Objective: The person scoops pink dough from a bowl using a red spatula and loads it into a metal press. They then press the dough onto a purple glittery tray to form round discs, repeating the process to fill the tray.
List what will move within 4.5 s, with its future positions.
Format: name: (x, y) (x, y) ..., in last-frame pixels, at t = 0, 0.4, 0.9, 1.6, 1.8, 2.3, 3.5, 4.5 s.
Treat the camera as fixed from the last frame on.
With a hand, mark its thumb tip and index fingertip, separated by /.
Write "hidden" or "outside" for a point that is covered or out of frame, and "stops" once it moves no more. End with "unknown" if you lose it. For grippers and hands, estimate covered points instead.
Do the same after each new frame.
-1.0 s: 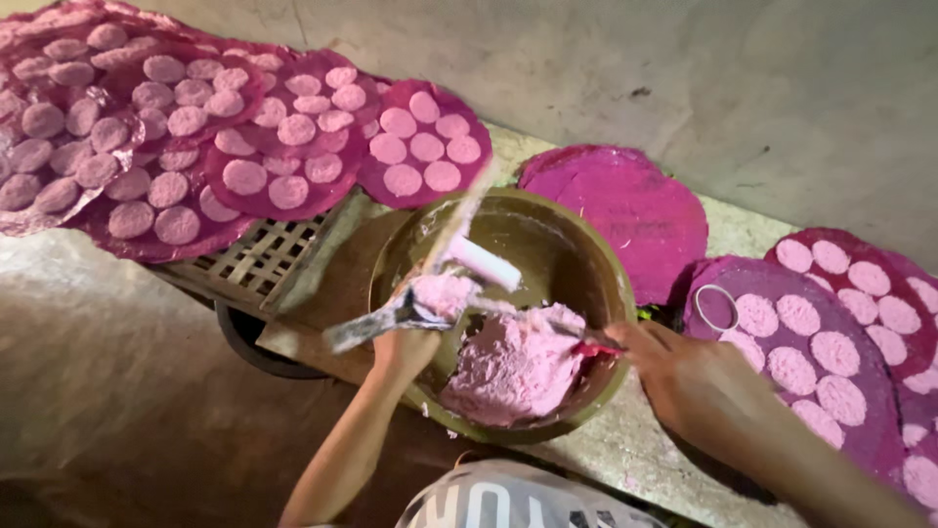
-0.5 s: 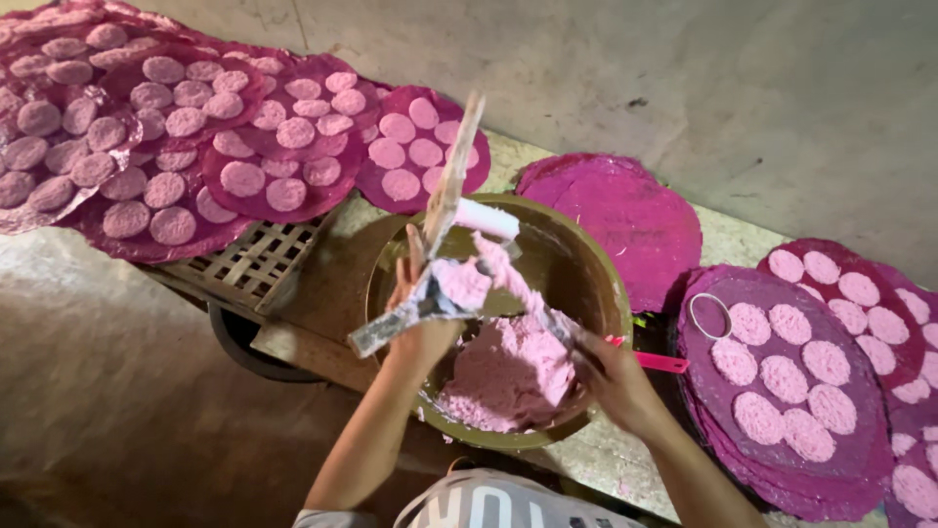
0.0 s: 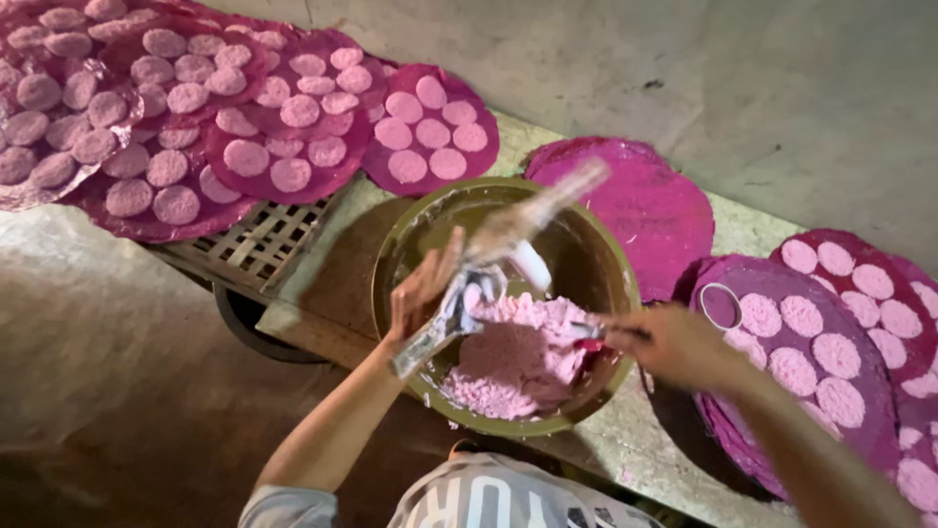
metal hand dough press: (476, 286) (478, 301) (489, 315) (498, 319) (438, 291) (437, 278) (687, 400) (854, 426)
long wooden-handled dough spatula: (583, 329) (543, 308) (572, 339) (638, 362) (585, 331) (544, 341) (524, 377) (524, 377)
white ring mold: (720, 305) (720, 305) (720, 305) (720, 305) (720, 305) (720, 305) hidden (777, 325)
left hand: (482, 303)/(457, 242) (488, 301)/(479, 262) (500, 318)/(508, 308) (514, 333)/(513, 315) (463, 299)/(458, 280) (467, 283)/(459, 271) (611, 423)/(627, 396) (741, 375)/(752, 333)
right hand: (612, 340)/(601, 333) (556, 322)/(546, 315) (629, 363)/(607, 336) (558, 364)/(556, 348) (631, 359)/(610, 334) (558, 370)/(547, 353) (842, 356)/(755, 282) outside/(845, 462)

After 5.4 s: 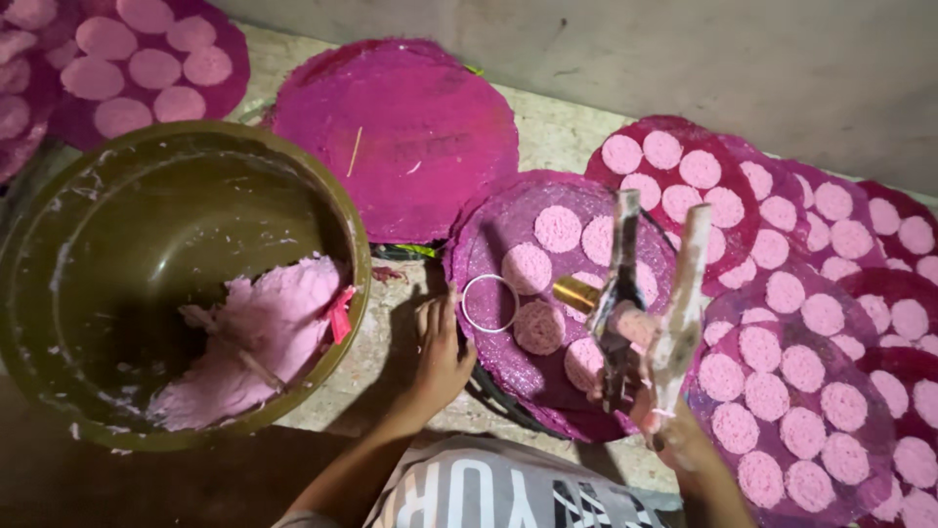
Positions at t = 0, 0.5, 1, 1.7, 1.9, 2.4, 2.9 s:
metal hand dough press: (642, 320) (550, 313) (520, 271) (514, 259) (517, 269) (529, 258) (542, 259)
left hand: (472, 339)/(451, 285) (426, 228)/(494, 202) (400, 198)/(428, 199) (407, 178)/(433, 185) (418, 195)/(439, 202) (428, 175)/(453, 183) (448, 265)/(459, 244)
right hand: (681, 411)/(611, 366) (616, 323)/(577, 355) (570, 280)/(589, 291) (557, 277)/(557, 294) (564, 284)/(575, 334) (568, 271)/(580, 314) (600, 295)/(566, 293)

